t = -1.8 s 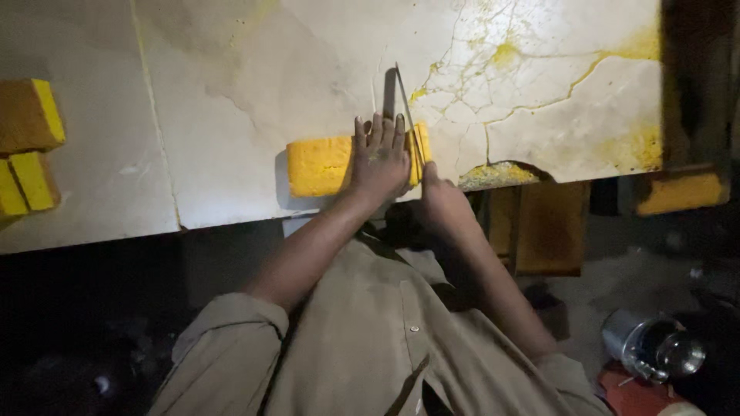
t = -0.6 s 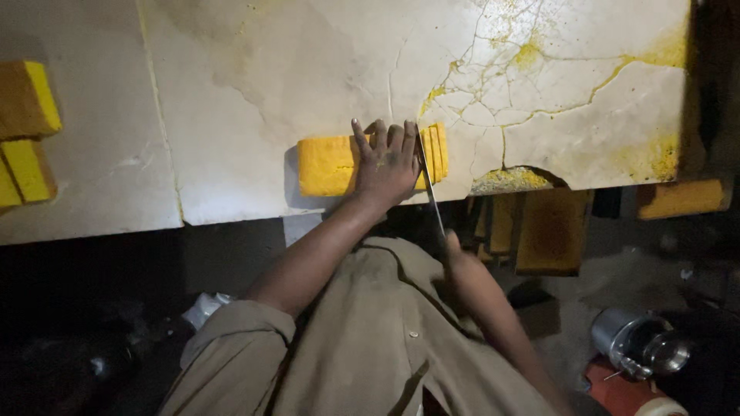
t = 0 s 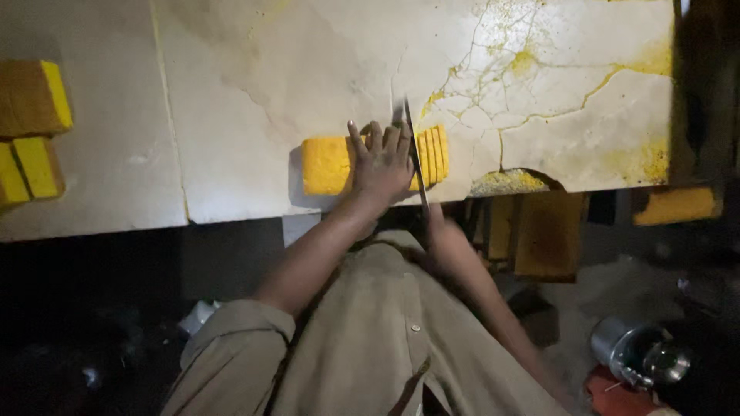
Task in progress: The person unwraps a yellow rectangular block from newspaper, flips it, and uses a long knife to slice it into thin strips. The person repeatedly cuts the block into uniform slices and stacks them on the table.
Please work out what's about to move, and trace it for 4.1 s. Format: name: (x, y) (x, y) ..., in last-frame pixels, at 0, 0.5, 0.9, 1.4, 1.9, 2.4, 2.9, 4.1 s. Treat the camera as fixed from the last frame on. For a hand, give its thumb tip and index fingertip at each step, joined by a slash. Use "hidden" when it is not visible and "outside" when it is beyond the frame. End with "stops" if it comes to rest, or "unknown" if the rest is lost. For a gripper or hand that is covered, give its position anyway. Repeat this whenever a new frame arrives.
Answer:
long knife: (419, 165) (411, 126) (423, 204) (401, 124) (403, 145) (414, 203) (392, 133) (389, 147)
left hand: (408, 159)/(401, 123) (403, 154)/(397, 118) (404, 159)/(396, 123) (395, 155)/(389, 123) (397, 157)/(388, 120) (394, 160)/(385, 124) (386, 156)/(379, 119) (381, 157)/(372, 120)
right hand: (414, 248)/(433, 202) (410, 200)/(428, 168) (433, 254)/(438, 250) (395, 204)/(416, 172) (401, 228)/(422, 191) (419, 267)/(435, 246) (391, 216)/(406, 182) (387, 226)/(406, 185)

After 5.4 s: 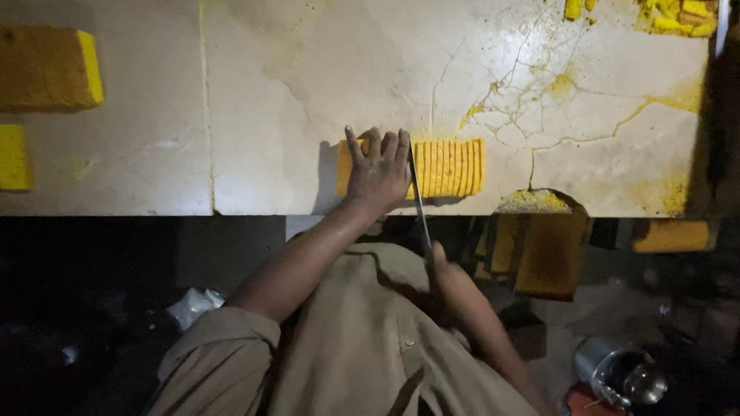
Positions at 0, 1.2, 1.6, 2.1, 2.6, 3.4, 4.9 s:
long knife: (419, 203) (399, 126) (398, 173) (396, 174) (396, 145) (389, 154) (384, 183)
left hand: (406, 166)/(399, 130) (396, 165)/(389, 130) (395, 167)/(388, 127) (388, 157)/(382, 123) (389, 159)/(384, 121) (384, 165)/(378, 127) (375, 166)/(368, 126)
right hand: (427, 256)/(430, 261) (391, 217)/(409, 182) (402, 225)/(408, 237) (400, 250)/(407, 206) (386, 222)/(406, 191) (384, 227)/(400, 194) (388, 252)/(398, 230)

